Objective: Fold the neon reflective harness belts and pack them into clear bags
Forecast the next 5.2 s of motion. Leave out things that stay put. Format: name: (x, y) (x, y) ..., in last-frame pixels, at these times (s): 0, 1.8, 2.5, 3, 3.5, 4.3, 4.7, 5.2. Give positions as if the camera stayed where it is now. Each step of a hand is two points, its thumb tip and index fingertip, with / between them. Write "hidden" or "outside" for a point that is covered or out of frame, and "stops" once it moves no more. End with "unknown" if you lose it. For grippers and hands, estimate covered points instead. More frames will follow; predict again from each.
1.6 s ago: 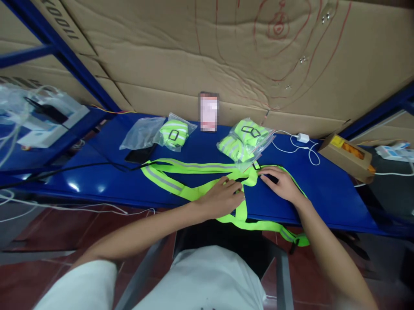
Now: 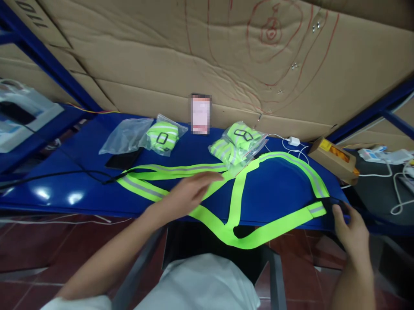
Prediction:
neon reflective harness belt with black buckle: (234, 198) (229, 200) (231, 202) (229, 193) (226, 193) (225, 194) (226, 187) (235, 164)
left hand: (208, 185)/(222, 180) (115, 167)/(117, 162) (140, 156)/(136, 143) (219, 157)/(235, 145) (216, 160)/(232, 146) (219, 160)/(233, 146) (229, 146)/(241, 120) (245, 126)/(248, 86)
right hand: (334, 208)/(337, 203) (351, 208)/(351, 209) unknown

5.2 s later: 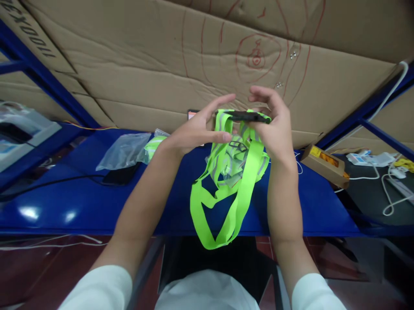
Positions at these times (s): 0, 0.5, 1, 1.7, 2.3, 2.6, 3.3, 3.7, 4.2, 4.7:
neon reflective harness belt with black buckle: (230, 175) (232, 175) (230, 170) (228, 165) (228, 164) (226, 164) (229, 160) (226, 158) (224, 158) (228, 156)
left hand: (237, 141)/(238, 106) (248, 132)/(248, 135) (245, 132)/(244, 127) (237, 119)/(233, 111) (238, 124)/(238, 115) (237, 122)/(237, 114) (241, 125)/(232, 113) (237, 126)/(226, 110) (241, 133)/(236, 110) (247, 134)/(238, 109)
right hand: (245, 118)/(247, 92) (242, 121)/(243, 101) (245, 115)/(236, 124) (240, 114)/(243, 121) (245, 110)/(244, 114) (241, 111)/(241, 119) (245, 111)/(244, 116) (240, 110)/(236, 102) (243, 110)/(236, 107) (242, 112)/(237, 98)

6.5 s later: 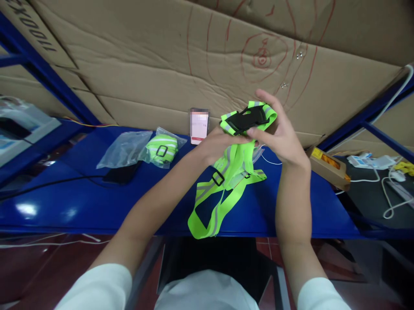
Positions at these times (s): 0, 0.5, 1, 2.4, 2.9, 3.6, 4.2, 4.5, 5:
neon reflective harness belt with black buckle: (233, 165) (230, 170) (235, 167) (234, 165) (234, 143) (227, 155) (244, 222) (234, 237) (224, 211)
left hand: (258, 140)/(255, 127) (255, 143)/(252, 124) (262, 142)/(265, 131) (254, 117)/(262, 137) (246, 107)/(254, 110) (231, 96)/(243, 99) (265, 207)/(268, 208) (254, 214)/(262, 206) (232, 167)/(239, 175)

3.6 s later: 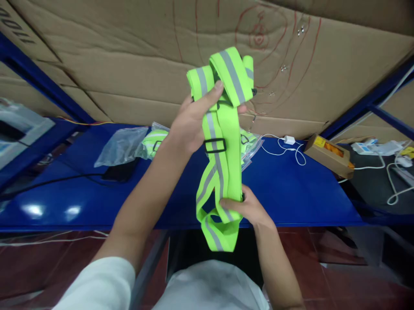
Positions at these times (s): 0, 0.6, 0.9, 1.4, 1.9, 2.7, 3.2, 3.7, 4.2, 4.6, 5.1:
neon reflective harness belt with black buckle: (223, 146) (243, 214) (233, 229) (224, 203) (223, 200) (224, 197) (224, 188) (226, 185) (231, 183) (232, 175) (242, 163)
left hand: (223, 79)/(237, 82) (264, 198)/(268, 198) (253, 205)/(261, 197) (230, 158)/(238, 166) (235, 167)/(236, 168) (226, 165)/(237, 169) (232, 170)/(235, 168) (233, 179)/(235, 170) (233, 174)/(240, 175) (235, 172)/(242, 172) (240, 194)/(246, 182)
right hand: (219, 201)/(219, 187) (254, 193)/(244, 164) (245, 193)/(238, 177) (236, 166)/(225, 159) (234, 166)/(234, 149) (234, 173)/(229, 159) (234, 177)/(223, 162) (232, 174)/(228, 154) (234, 172)/(231, 155) (235, 170)/(228, 157) (249, 158)/(257, 142)

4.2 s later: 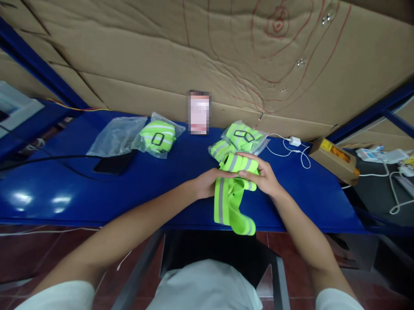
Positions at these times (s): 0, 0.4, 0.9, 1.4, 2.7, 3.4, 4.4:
neon reflective harness belt with black buckle: (235, 185) (237, 177) (248, 165) (257, 157) (258, 157) (238, 193) (228, 197)
left hand: (238, 175)/(245, 176) (241, 173)/(247, 174) (244, 197)/(250, 184) (244, 182)/(240, 180) (258, 202)/(254, 176) (236, 146)/(233, 150) (235, 150)/(235, 160)
right hand: (239, 173)/(238, 154) (241, 171)/(234, 157) (257, 159)/(267, 143) (273, 148)/(274, 136) (272, 147)/(267, 139) (240, 176)/(248, 143) (239, 171)/(244, 149)

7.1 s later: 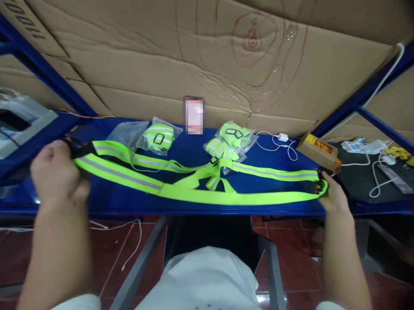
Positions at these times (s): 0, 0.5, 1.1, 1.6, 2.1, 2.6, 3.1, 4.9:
neon reflective harness belt with black buckle: (204, 179) (203, 178) (199, 183) (200, 185) (202, 185) (206, 187) (210, 186) (210, 196)
right hand: (322, 169)/(319, 174) (286, 169)/(294, 156) (207, 195)/(202, 166) (214, 178)/(206, 170) (212, 179)/(206, 170) (216, 173)/(211, 172) (231, 170)/(222, 165) (312, 186)/(320, 172)

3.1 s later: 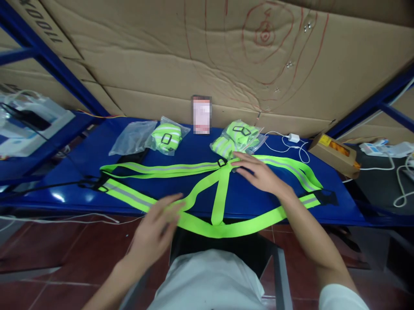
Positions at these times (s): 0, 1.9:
neon reflective harness belt with black buckle: (216, 189) (217, 201)
left hand: (176, 217)/(187, 206) (123, 172)/(110, 154)
right hand: (239, 173)/(230, 167) (330, 195)/(340, 180)

